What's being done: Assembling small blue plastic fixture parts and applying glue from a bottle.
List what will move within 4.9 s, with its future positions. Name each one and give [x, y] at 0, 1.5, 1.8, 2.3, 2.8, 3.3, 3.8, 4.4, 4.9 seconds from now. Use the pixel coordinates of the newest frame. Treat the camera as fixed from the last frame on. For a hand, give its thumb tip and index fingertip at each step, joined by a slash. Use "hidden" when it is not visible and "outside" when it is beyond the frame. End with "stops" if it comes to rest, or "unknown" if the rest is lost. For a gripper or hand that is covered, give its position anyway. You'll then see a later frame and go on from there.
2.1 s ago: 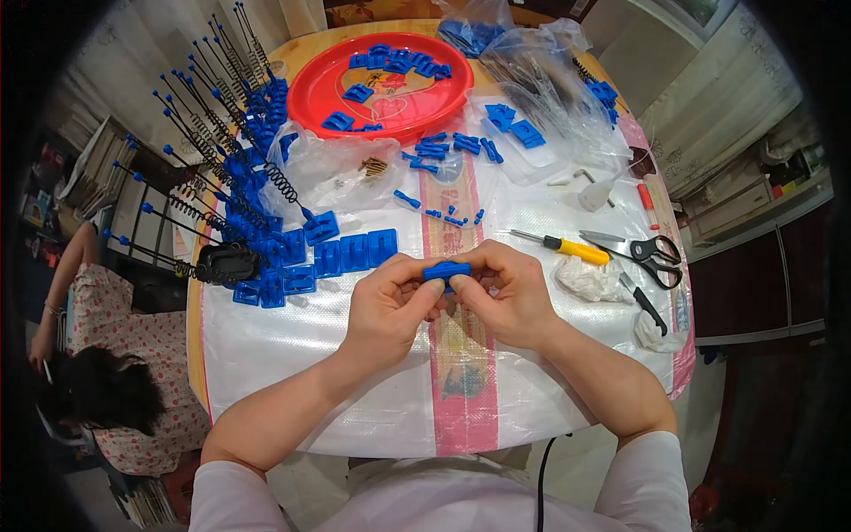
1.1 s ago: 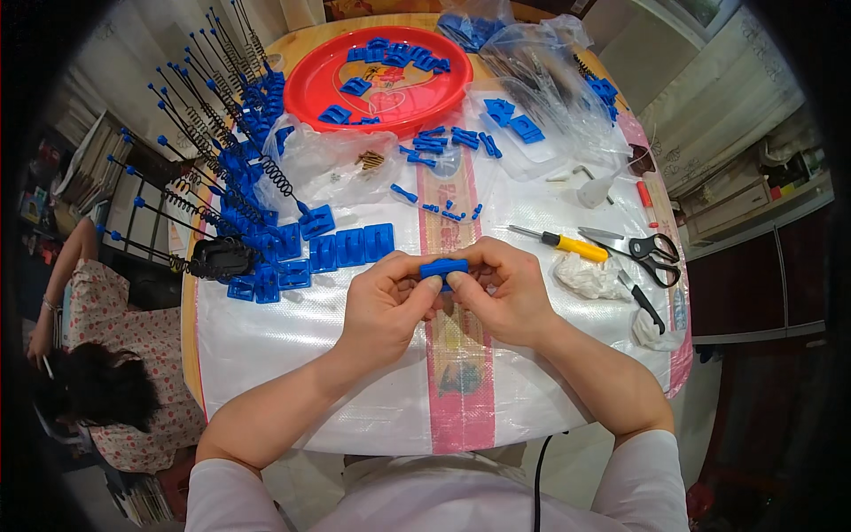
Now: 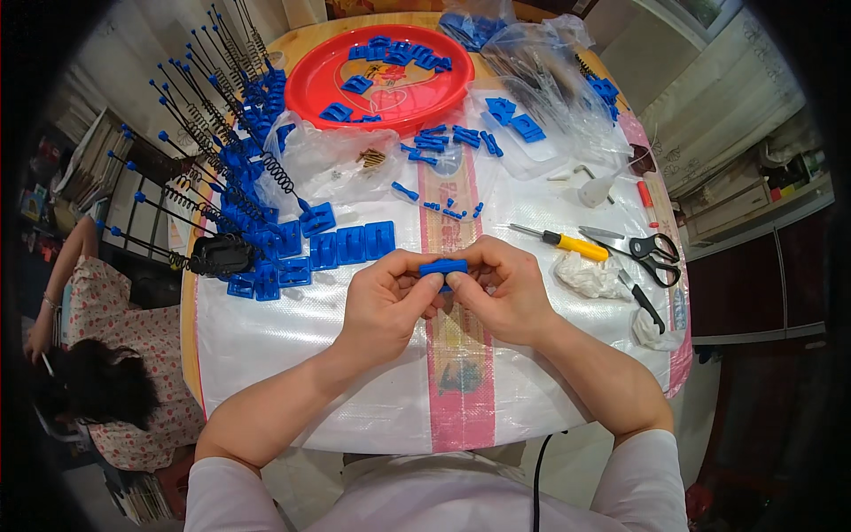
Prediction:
left hand: [437, 277]/[445, 262] [437, 279]/[446, 262] [436, 280]/[443, 264] [434, 281]/[443, 264] [436, 281]/[441, 264] [435, 281]/[443, 263] [436, 279]/[437, 251] [434, 275]/[437, 236] [432, 276]/[443, 248]
right hand: [452, 277]/[454, 268] [451, 278]/[455, 270] [453, 279]/[454, 269] [452, 281]/[455, 270] [454, 280]/[454, 269] [452, 280]/[453, 270] [458, 265]/[457, 245] [452, 274]/[451, 248] [457, 274]/[452, 255]

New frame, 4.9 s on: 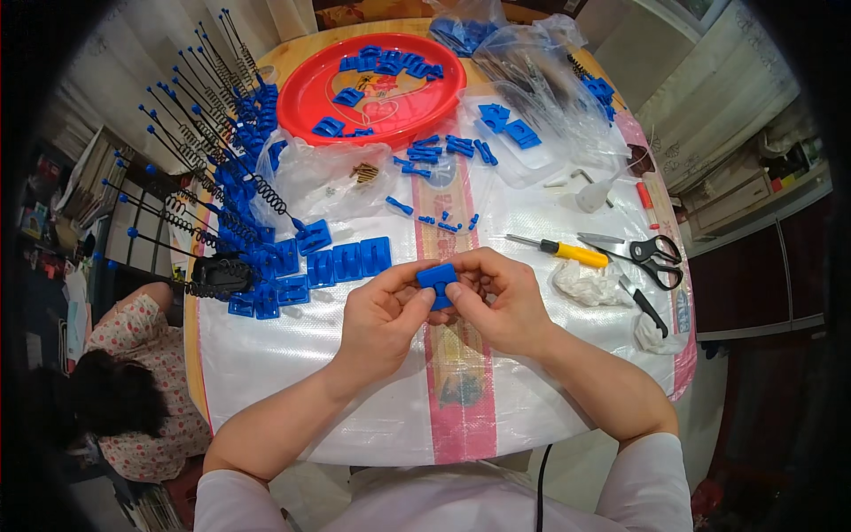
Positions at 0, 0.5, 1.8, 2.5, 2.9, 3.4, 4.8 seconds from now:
blue plastic fixture base with cover fitted: [437, 285] [438, 287] [439, 288] [438, 279] [436, 280] [439, 284] [442, 262]
left hand: [429, 292]/[439, 263] [431, 291]/[444, 268] [429, 289]/[442, 269] [425, 292]/[437, 262] [426, 291]/[437, 266] [429, 294]/[439, 271] [415, 274]/[422, 255]
right hand: [454, 289]/[448, 270] [454, 293]/[450, 278] [457, 291]/[451, 281] [454, 286]/[458, 272] [453, 289]/[457, 277] [455, 289]/[460, 276] [458, 275]/[458, 254]

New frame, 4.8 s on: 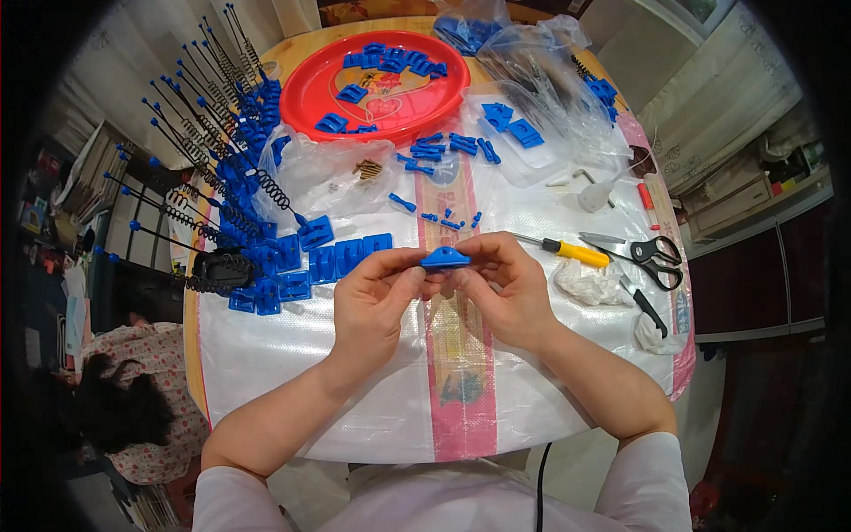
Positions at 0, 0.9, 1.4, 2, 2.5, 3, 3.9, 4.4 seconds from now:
blue plastic fixture base with cover fitted: [445, 259] [443, 264] [440, 269] [444, 271] [445, 279] [452, 279] [443, 277] [443, 279]
left hand: [418, 271]/[425, 252] [424, 279]/[428, 254] [421, 278]/[423, 257] [421, 276]/[428, 258] [414, 270]/[429, 258] [442, 295]/[436, 273] [428, 289]/[421, 279] [427, 290]/[422, 282]
right hand: [461, 273]/[461, 252] [459, 278]/[460, 250] [462, 273]/[452, 254] [464, 270]/[452, 261] [466, 269]/[453, 263] [461, 272]/[458, 256] [457, 286]/[457, 269] [458, 288]/[455, 274]

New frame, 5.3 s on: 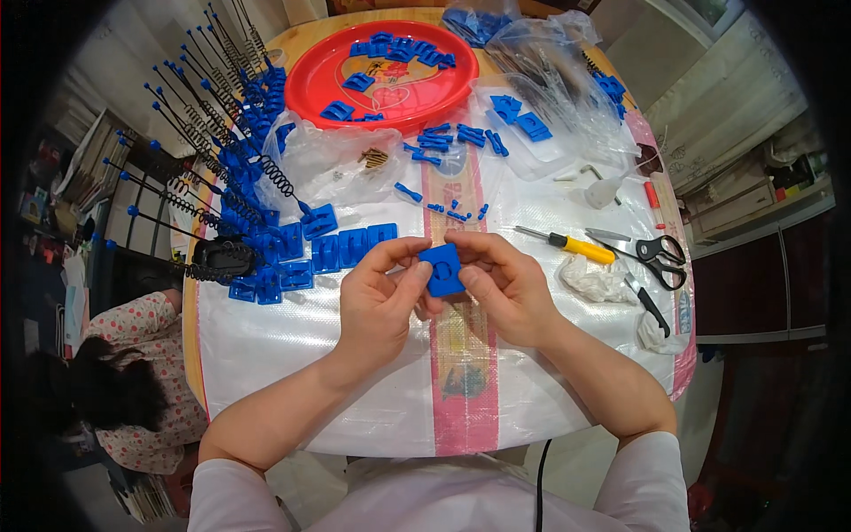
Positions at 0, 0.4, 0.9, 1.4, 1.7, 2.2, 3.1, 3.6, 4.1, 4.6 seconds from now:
blue plastic fixture base with cover fitted: [441, 270] [445, 264] [466, 252] [424, 249] [417, 251] [412, 240] stops
blue slotted plastic base piece: [338, 112] [338, 112] [338, 112] [338, 112] [338, 112] [338, 112] [338, 112] [338, 112] [338, 110] [432, 127]
left hand: [425, 268]/[424, 244] [431, 268]/[421, 257] [480, 398]/[466, 388] [485, 395]/[465, 382] [482, 395]/[467, 383] [483, 394]/[468, 382] [479, 383]/[440, 377] [481, 380]/[433, 373] [481, 379]/[430, 372] [481, 366]/[449, 366]
right hand: [466, 273]/[451, 242] [466, 273]/[454, 239] [478, 255]/[470, 230] [453, 256]/[437, 244] [447, 269]/[439, 243] [425, 263]/[414, 222] [433, 231]/[465, 241] [403, 155]/[411, 143] [340, 111]/[360, 97] [440, 137]/[449, 121]

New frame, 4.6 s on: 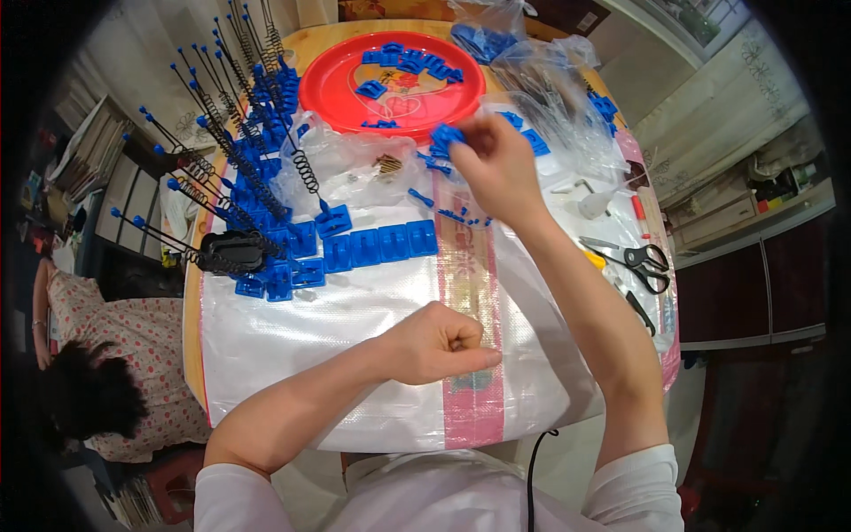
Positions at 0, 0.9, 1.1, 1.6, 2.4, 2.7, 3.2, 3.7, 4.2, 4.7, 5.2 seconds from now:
blue slotted plastic base piece: [447, 138] [469, 264] [451, 265] [464, 278] [463, 268] [463, 269] [462, 281] [467, 270] [471, 278] [479, 286] [479, 289]
thin blue plastic cover plate: [533, 140] [533, 140] [533, 140] [531, 136] [537, 110] [504, 241] [488, 276] [475, 276] [484, 277] [476, 285] [475, 286]
left hand: [488, 359]/[458, 361] [449, 269]/[468, 243] [441, 260]/[456, 241] [441, 257]/[472, 249] [439, 253]/[468, 236] [438, 253]/[465, 234] [434, 253]/[462, 246] [445, 265]/[475, 251] [447, 264]/[480, 253] [461, 289]/[483, 261] [463, 297]/[477, 256]
right hand: [452, 147]/[459, 133] [470, 286]/[477, 264] [470, 290]/[473, 274] [530, 138]/[537, 130] [542, 125]/[547, 118] [517, 253]/[525, 251] [496, 291]/[515, 292] [495, 300]/[497, 285] [485, 310]/[491, 284] [483, 321]/[488, 294] [486, 312]/[490, 276]

